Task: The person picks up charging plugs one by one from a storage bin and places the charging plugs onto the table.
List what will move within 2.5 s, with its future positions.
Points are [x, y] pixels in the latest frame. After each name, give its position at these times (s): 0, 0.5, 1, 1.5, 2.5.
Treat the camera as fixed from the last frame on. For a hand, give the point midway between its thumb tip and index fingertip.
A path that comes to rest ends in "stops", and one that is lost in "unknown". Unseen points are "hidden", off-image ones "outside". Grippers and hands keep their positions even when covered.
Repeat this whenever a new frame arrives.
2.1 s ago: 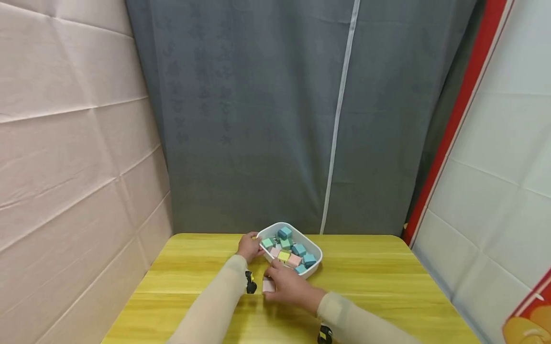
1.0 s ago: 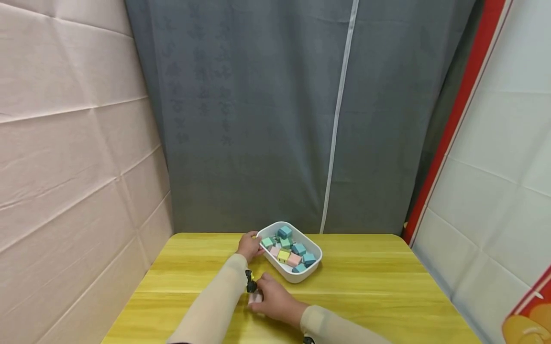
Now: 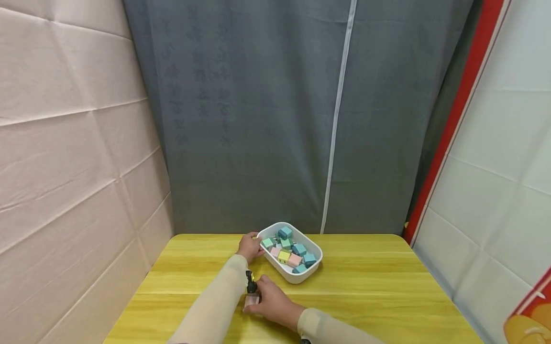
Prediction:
right hand: [245, 305] [249, 305] [268, 291] [278, 262] [280, 255]

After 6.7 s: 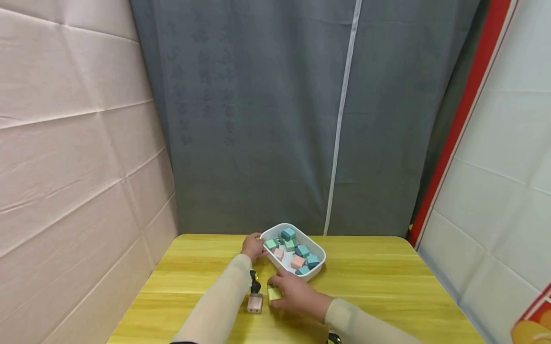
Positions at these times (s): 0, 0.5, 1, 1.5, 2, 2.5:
right hand: [268, 299] [265, 304] [264, 308] [262, 309] [262, 308] [263, 301]

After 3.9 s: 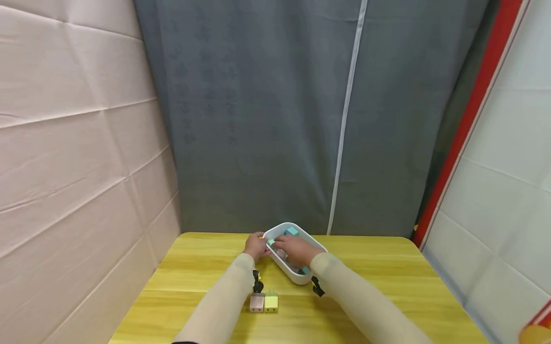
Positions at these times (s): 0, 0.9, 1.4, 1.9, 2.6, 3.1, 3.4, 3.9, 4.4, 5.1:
pale pink charging plug: [282, 253] hidden hidden hidden [287, 250] [287, 256] [286, 265] [286, 279] [284, 294] [283, 300]

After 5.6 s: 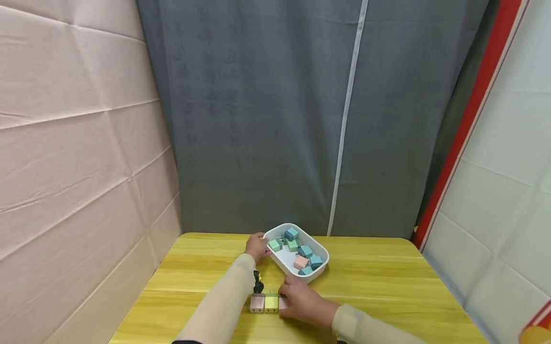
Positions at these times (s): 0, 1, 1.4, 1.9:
right hand: [278, 310] [277, 310] [275, 298] [281, 253]

